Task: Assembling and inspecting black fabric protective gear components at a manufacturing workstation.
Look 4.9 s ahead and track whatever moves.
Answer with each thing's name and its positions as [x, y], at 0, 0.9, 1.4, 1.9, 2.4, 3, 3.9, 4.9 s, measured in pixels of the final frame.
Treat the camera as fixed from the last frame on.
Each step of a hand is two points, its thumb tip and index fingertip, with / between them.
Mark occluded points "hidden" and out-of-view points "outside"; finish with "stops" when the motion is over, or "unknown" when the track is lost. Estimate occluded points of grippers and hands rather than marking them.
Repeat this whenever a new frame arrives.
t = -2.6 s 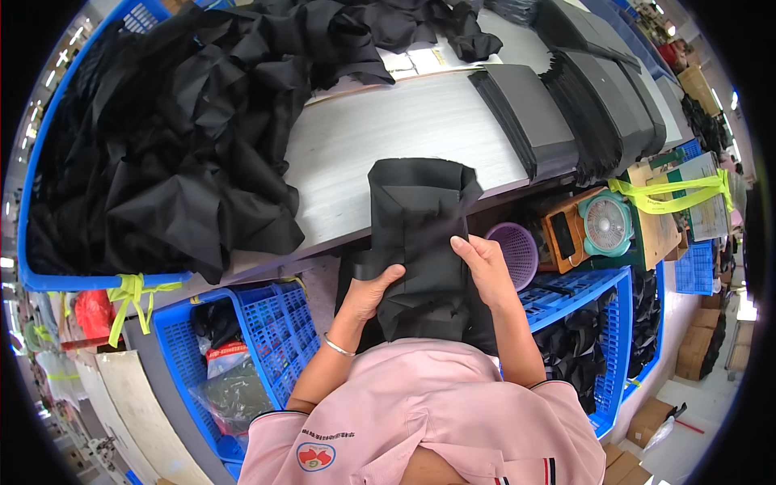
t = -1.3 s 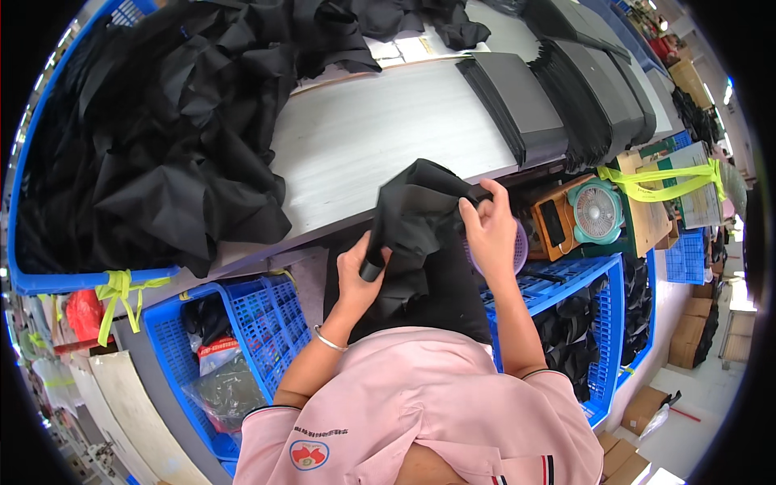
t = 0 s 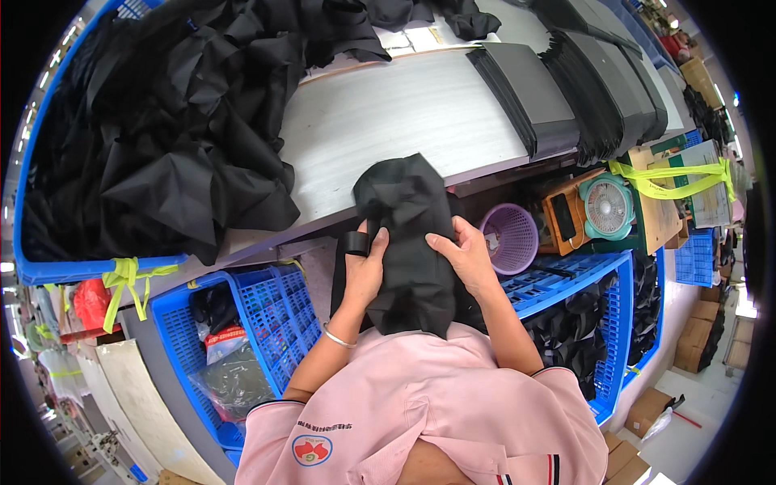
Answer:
black fabric pouch with strap: [409, 242] [397, 233] [390, 205] [412, 187] [402, 197] [533, 233] hidden hidden
left hand: [383, 228]/[379, 218] [387, 233]/[388, 224] [373, 196]/[372, 185] [391, 209]/[402, 213] [373, 219]/[383, 216] [484, 280]/[487, 262] outside [441, 164]/[398, 117]
right hand: [428, 236]/[433, 236] [458, 201]/[453, 172] [495, 175]/[494, 142] [461, 187]/[463, 174] [501, 209]/[505, 215] [534, 279]/[537, 272] [523, 196]/[526, 185] [455, 143]/[464, 123]

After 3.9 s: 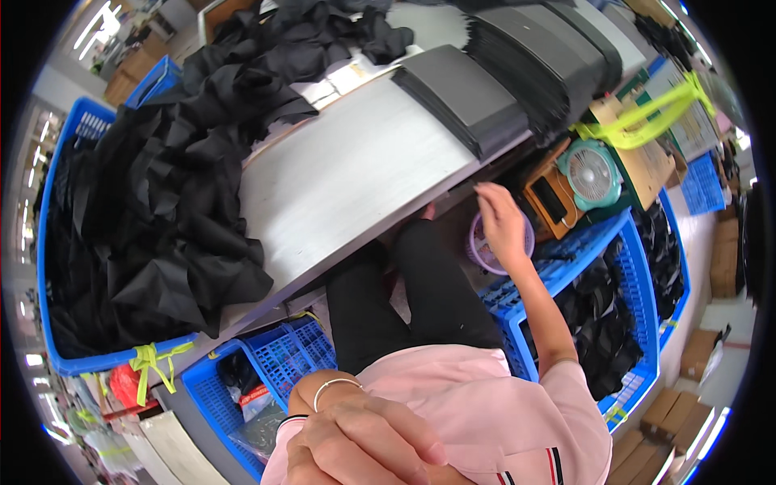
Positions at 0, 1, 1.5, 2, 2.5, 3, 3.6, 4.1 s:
black fabric pouch with strap: hidden [323, 155] [354, 195] [390, 264] [417, 222] [323, 257] [368, 291] [407, 323]
left hand: outside [370, 209]/[316, 180] [394, 248]/[393, 245] [401, 296]/[364, 241] [432, 303]/[411, 273] [283, 197]/[296, 197] [322, 250]/[342, 254] [384, 313]/[392, 298]
right hand: [481, 202]/[480, 190] [381, 181]/[390, 156] [383, 254]/[375, 240] [365, 219]/[349, 192] [395, 200]/[388, 191] [356, 317]/[343, 302] [376, 258]/[378, 257] [342, 306]/[344, 308]

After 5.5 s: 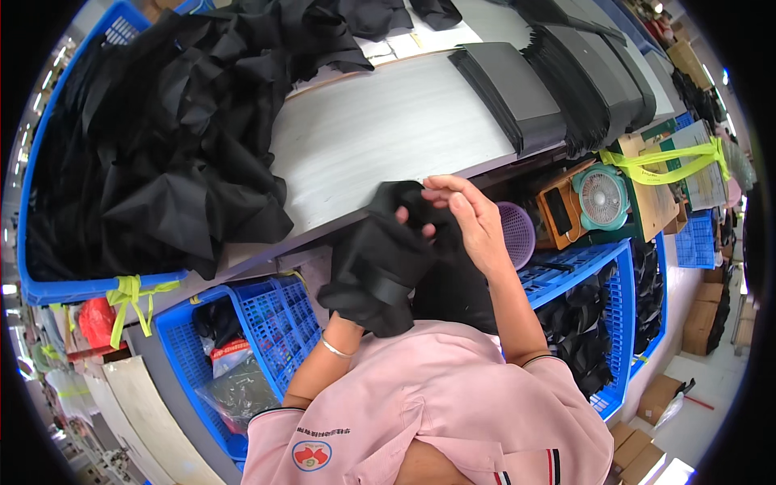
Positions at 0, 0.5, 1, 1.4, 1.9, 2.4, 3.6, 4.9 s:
black fabric pouch with strap: [386, 257] [393, 256] [342, 173] [369, 151] [389, 137] [377, 139] [386, 120] [379, 126]
flat dark stiffener panel: [517, 90] [517, 90] [517, 90] [517, 90] [517, 90] [517, 90] [510, 85] [444, 223]
left hand: [411, 262]/[414, 237] [393, 259]/[390, 226] [330, 216]/[332, 202] [324, 199]/[308, 184] [367, 162]/[388, 155] [357, 167]/[351, 156] [389, 143]/[371, 120] [428, 225]/[411, 202]
right hand: [445, 202]/[433, 187] [429, 240]/[424, 222] [427, 140]/[428, 126] [438, 173]/[435, 164] [409, 171]/[411, 160] [416, 162]/[419, 156] [510, 101]/[519, 101] [467, 260]/[467, 233]

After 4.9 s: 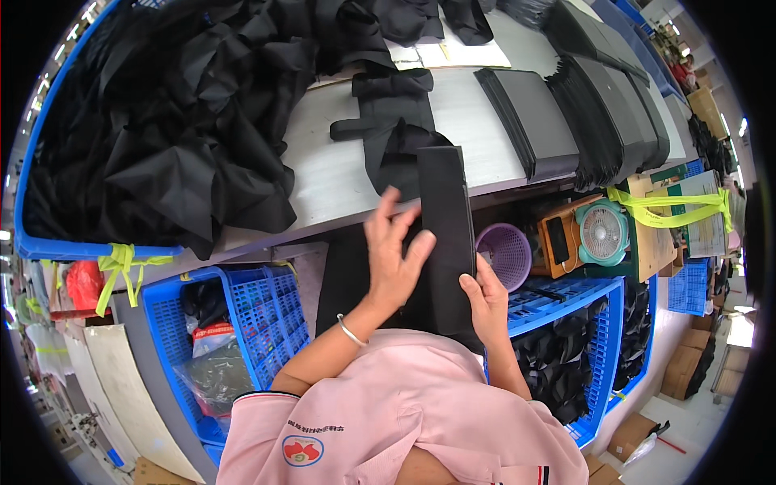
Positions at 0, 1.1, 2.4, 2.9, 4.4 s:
black fabric pouch with strap: [395, 131] [430, 172] [450, 178] [441, 167] [419, 265]
left hand: [430, 236]/[416, 211] [431, 273]/[461, 257] [423, 262]/[415, 212] [396, 234]/[403, 214] [386, 267]/[403, 267]
right hand: [464, 276]/[467, 249] [427, 233]/[428, 218] [462, 207]/[450, 188] [416, 226]/[416, 207] [444, 279]/[424, 271]

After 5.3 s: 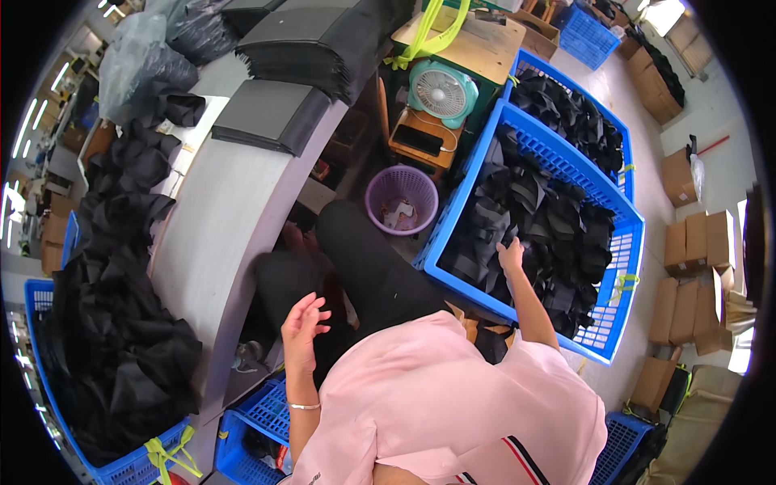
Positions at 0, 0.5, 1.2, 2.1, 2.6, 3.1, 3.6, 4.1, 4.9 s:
black fabric pouch with strap: [491, 224] [498, 192] [505, 145] hidden hidden hidden hidden hidden hidden
black fabric pouch with strap: hidden hidden hidden hidden hidden [200, 232] [282, 233] [304, 262] [305, 232]
left hand: [314, 309]/[314, 295] [272, 310]/[278, 305] [272, 294]/[284, 293] [253, 257]/[255, 249] [126, 223]/[117, 229] [214, 273]/[204, 262] [333, 303]/[331, 299] [238, 249]/[237, 245] [217, 252]/[205, 241]
right hand: [497, 245]/[515, 237] [480, 165]/[485, 147] [530, 161]/[524, 139] [484, 184]/[489, 166] [396, 203]/[389, 183] [259, 264]/[243, 254] [303, 258]/[292, 240] [293, 267]/[286, 250] [261, 197]/[257, 192]

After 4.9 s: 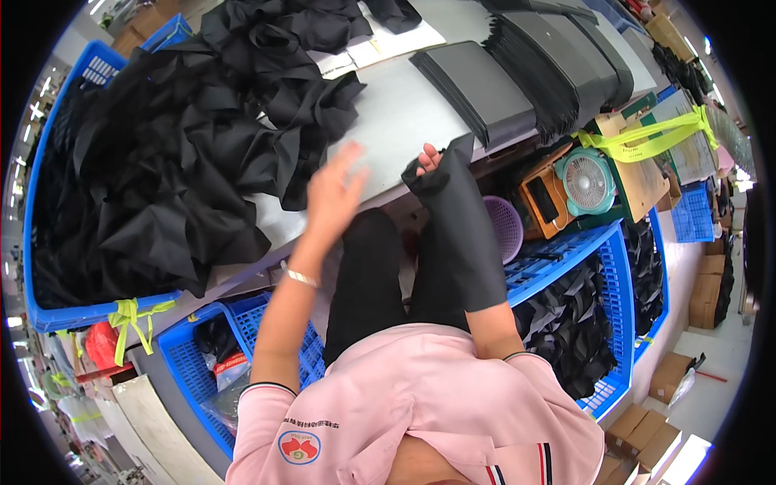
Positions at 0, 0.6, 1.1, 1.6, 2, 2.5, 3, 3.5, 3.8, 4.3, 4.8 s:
black fabric pouch with strap: [461, 224] [453, 217] [396, 201] [416, 243] [388, 284] [426, 283] [366, 222] [370, 249] [354, 275] [360, 281] [362, 280]
left hand: [366, 172]/[359, 150] [435, 289]/[449, 277] [352, 167]/[363, 167] [406, 221]/[404, 216] [344, 221]/[360, 220] [415, 300]/[426, 285] [370, 246]/[372, 237] [360, 253]/[360, 236] [362, 271]/[361, 252] [381, 279]/[380, 258] [373, 276]/[371, 252]
right hand: [450, 164]/[444, 154] [453, 141]/[440, 136] [375, 236]/[370, 226] [413, 236]/[444, 192] [405, 247]/[391, 247] [376, 262]/[372, 260] [403, 275]/[400, 255] [342, 335]/[350, 329] [348, 367]/[352, 355] [414, 257]/[422, 245] [440, 230]/[430, 238]

